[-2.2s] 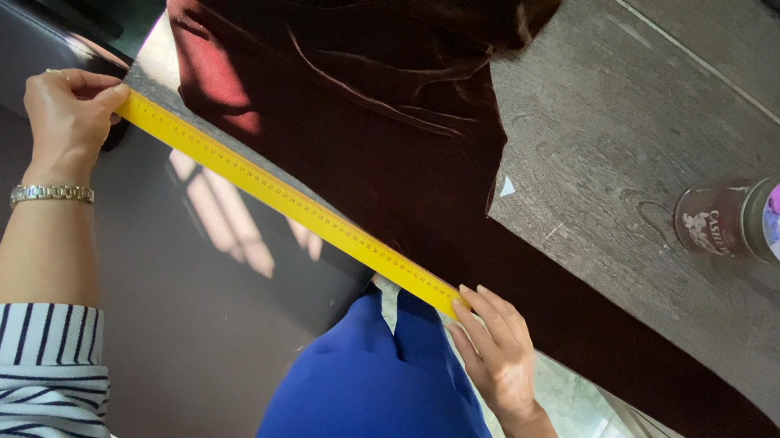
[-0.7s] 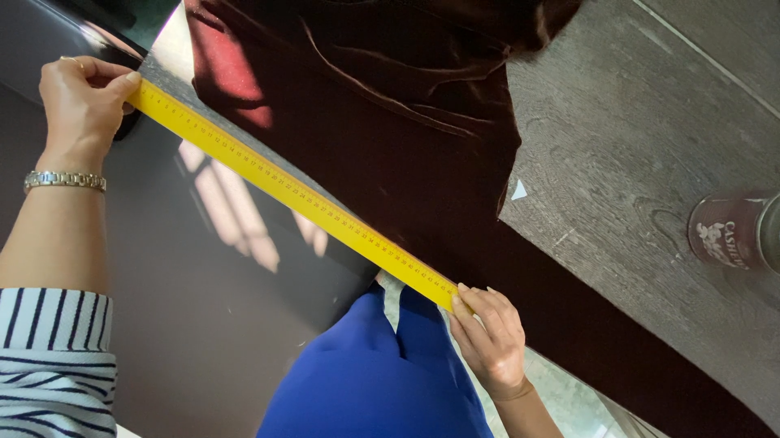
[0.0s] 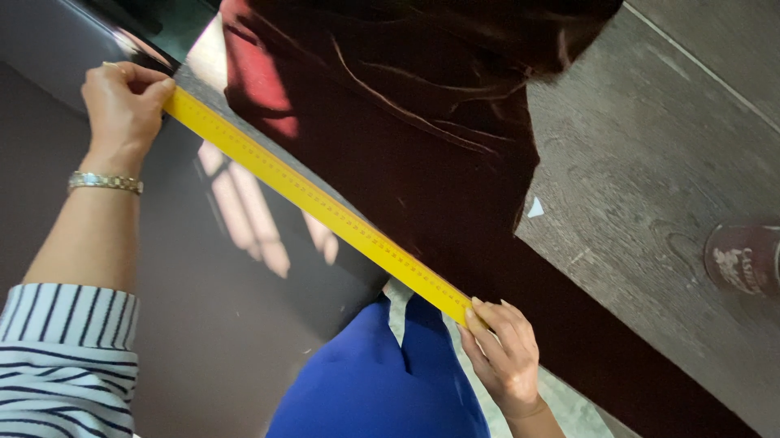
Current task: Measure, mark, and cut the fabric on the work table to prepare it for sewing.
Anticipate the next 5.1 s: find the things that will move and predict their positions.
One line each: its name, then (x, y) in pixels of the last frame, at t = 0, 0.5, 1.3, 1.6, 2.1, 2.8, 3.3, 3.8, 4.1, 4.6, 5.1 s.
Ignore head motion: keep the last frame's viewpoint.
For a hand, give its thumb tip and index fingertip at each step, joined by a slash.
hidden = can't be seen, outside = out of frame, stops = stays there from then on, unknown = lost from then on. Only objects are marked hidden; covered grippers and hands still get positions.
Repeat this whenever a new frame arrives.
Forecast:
yellow ruler: (321, 206) (321, 203) (315, 198) (317, 200) (326, 202) (340, 211) (341, 214) (344, 214) (343, 213) (337, 210) (326, 214)
white triangular tailor's chalk: (535, 208) (535, 208) (535, 208) (535, 208) (535, 208) (539, 213) (480, 305) (478, 302) (477, 301) (505, 310) (503, 313)
left hand: (171, 81)/(170, 82) (174, 76)/(168, 88) (441, 302)/(459, 295) (443, 300)/(464, 296) (451, 305)/(467, 295) (457, 315)/(472, 295) (452, 324)/(469, 299) (451, 332)/(470, 298) (449, 329)/(468, 297) (451, 313)/(467, 298) (450, 328)/(465, 311)
right hand: (463, 321)/(466, 316) (460, 320)/(466, 313) (463, 316)/(468, 308) (464, 317)/(468, 311) (527, 274)/(537, 293) (532, 219)/(542, 202) (490, 297)/(485, 302) (486, 294)/(483, 299) (487, 293)/(483, 299) (512, 308)/(511, 307) (506, 310)/(498, 310)

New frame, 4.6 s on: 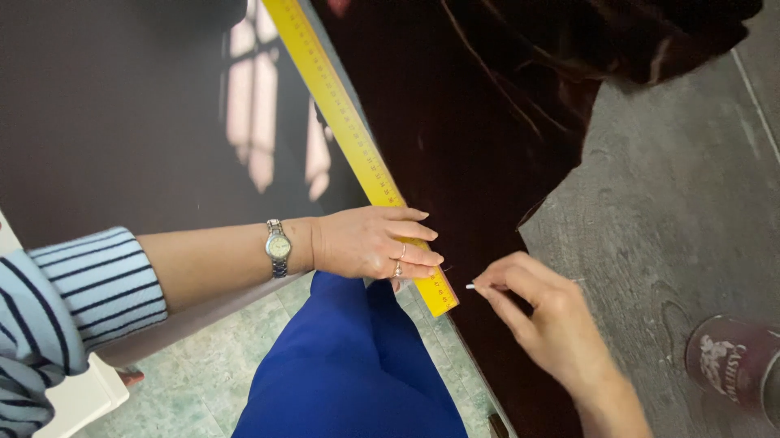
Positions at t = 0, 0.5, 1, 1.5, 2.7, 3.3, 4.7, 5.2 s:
yellow ruler: (341, 118) (328, 108) (328, 82) (298, 248) (345, 336) (343, 334) (347, 334) (350, 334)
white triangular tailor's chalk: (470, 286) (465, 289) (454, 246) (522, 259) (539, 238) (538, 238) (531, 236) (532, 236)
left hand: (410, 279)/(432, 270) (403, 288)/(425, 279) (421, 280)/(396, 271) (412, 317)/(389, 268) (427, 293)/(420, 288) (425, 288)/(417, 285) stops
right hand: (477, 291)/(477, 291) (470, 291)/(461, 290) (456, 248)/(457, 250) (534, 266)/(534, 260) (543, 235)/(540, 233) (543, 235)/(539, 234) (537, 233)/(533, 231) (537, 233)/(532, 232)

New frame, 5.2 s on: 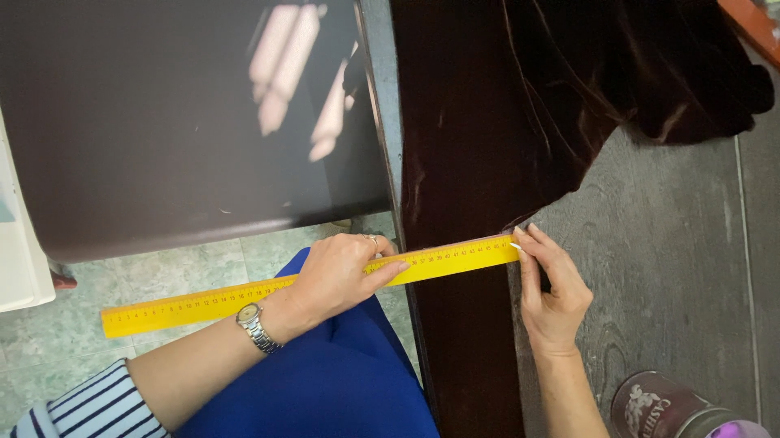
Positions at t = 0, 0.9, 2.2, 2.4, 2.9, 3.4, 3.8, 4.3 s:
white triangular tailor's chalk: (516, 246) (516, 247) (496, 229) (437, 245) hidden hidden hidden (494, 239)
left hand: (401, 265)/(390, 263) (429, 280)/(428, 268) (486, 311)/(490, 300) (480, 312)/(485, 299) (466, 310)/(476, 312) (479, 311)/(487, 300) (475, 310)/(484, 300) (485, 308)/(490, 295)
right hand: (521, 245)/(517, 242) (520, 247)/(518, 243) (508, 235)/(503, 230) (451, 245)/(445, 243) (431, 257)/(436, 264) (464, 249)/(477, 258) (457, 248)/(468, 259) (505, 240)/(511, 251)

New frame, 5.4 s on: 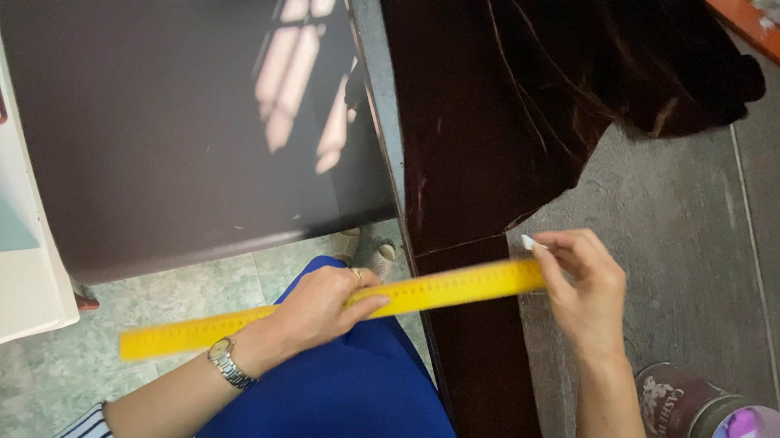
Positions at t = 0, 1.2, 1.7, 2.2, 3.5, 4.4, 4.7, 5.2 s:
yellow ruler: (341, 308) (343, 284) (346, 285) stops
white triangular tailor's chalk: (529, 242) (516, 253) (517, 253) (516, 252) (511, 236) (493, 236) (488, 236) (514, 246)
left hand: (382, 301)/(379, 293) (399, 268)/(388, 270) (400, 268)/(389, 271) (399, 268)/(388, 271) (486, 304)/(492, 283) (466, 306)/(477, 289) (481, 305)/(491, 287) (468, 303)/(487, 280)
right hand: (534, 247)/(535, 238) (523, 255)/(519, 253) (524, 256)/(520, 254) (521, 254)/(518, 253) (519, 247)/(515, 243) (435, 250)/(445, 258) (501, 239)/(509, 245) (526, 255)/(522, 250)

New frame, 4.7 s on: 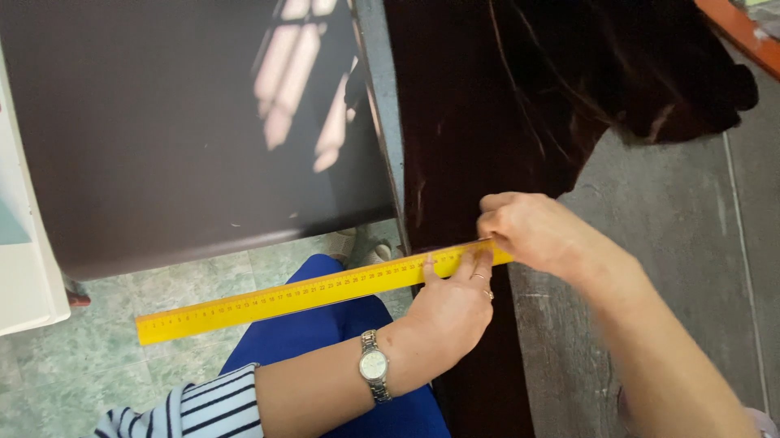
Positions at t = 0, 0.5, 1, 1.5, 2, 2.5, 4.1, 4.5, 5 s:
yellow ruler: (346, 286) (352, 290) (353, 295) outside outside (517, 290) stops
white triangular tailor's chalk: (483, 238) (508, 249) (477, 278) (678, 270) (634, 234) (634, 234) (634, 234) (634, 234) hidden
green-handled tailor's scissors: hidden hidden hidden hidden hidden outside hidden outside (220, 304)
left hand: (475, 307)/(485, 289) (462, 305)/(481, 283) (326, 306)/(351, 276) (491, 221)/(546, 191) (371, 266)/(400, 255) (429, 270)/(452, 266) (435, 97)/(457, 65) (429, 193)/(432, 188) (432, 191)/(433, 191)
right hand: (495, 242)/(503, 248) (520, 258)/(516, 253) (495, 284)/(486, 276) (689, 279)/(691, 276) (671, 275)/(679, 261) (578, 386)/(564, 376) outside (446, 333)/(412, 363) (293, 300)/(252, 297)

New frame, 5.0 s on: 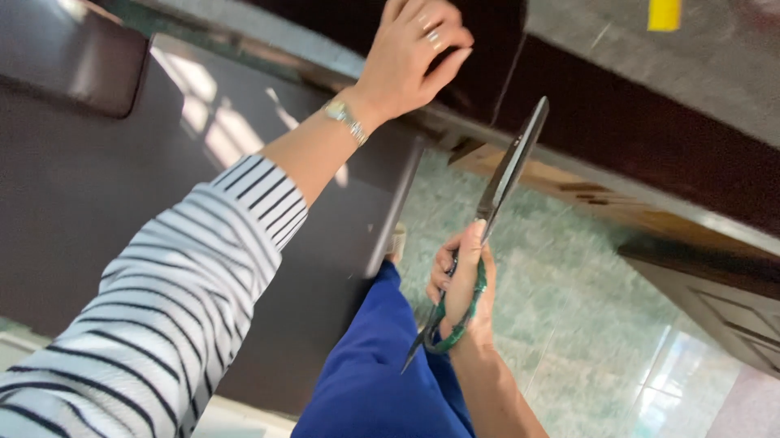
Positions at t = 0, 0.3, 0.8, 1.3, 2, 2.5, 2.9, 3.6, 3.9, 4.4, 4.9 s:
green-handled tailor's scissors: (480, 231) (448, 260) (449, 259) (446, 243) (442, 205) (443, 192) (447, 192) (448, 189) (448, 187) (452, 198) (462, 152)
left hand: (466, 44)/(464, 46) (474, 82)/(469, 57) (459, 116)/(472, 91) (465, 97)/(458, 91) (465, 78)/(458, 78) (464, 86)/(450, 85) stops
right hand: (477, 224)/(448, 258) (475, 255)/(435, 272) (469, 261)/(428, 271) (458, 253)/(419, 267) (460, 214)/(426, 235) (454, 207)/(423, 235) (451, 207)/(429, 235) (449, 205)/(435, 241) (449, 203)/(437, 243) (453, 211)/(434, 250) (467, 174)/(443, 214)

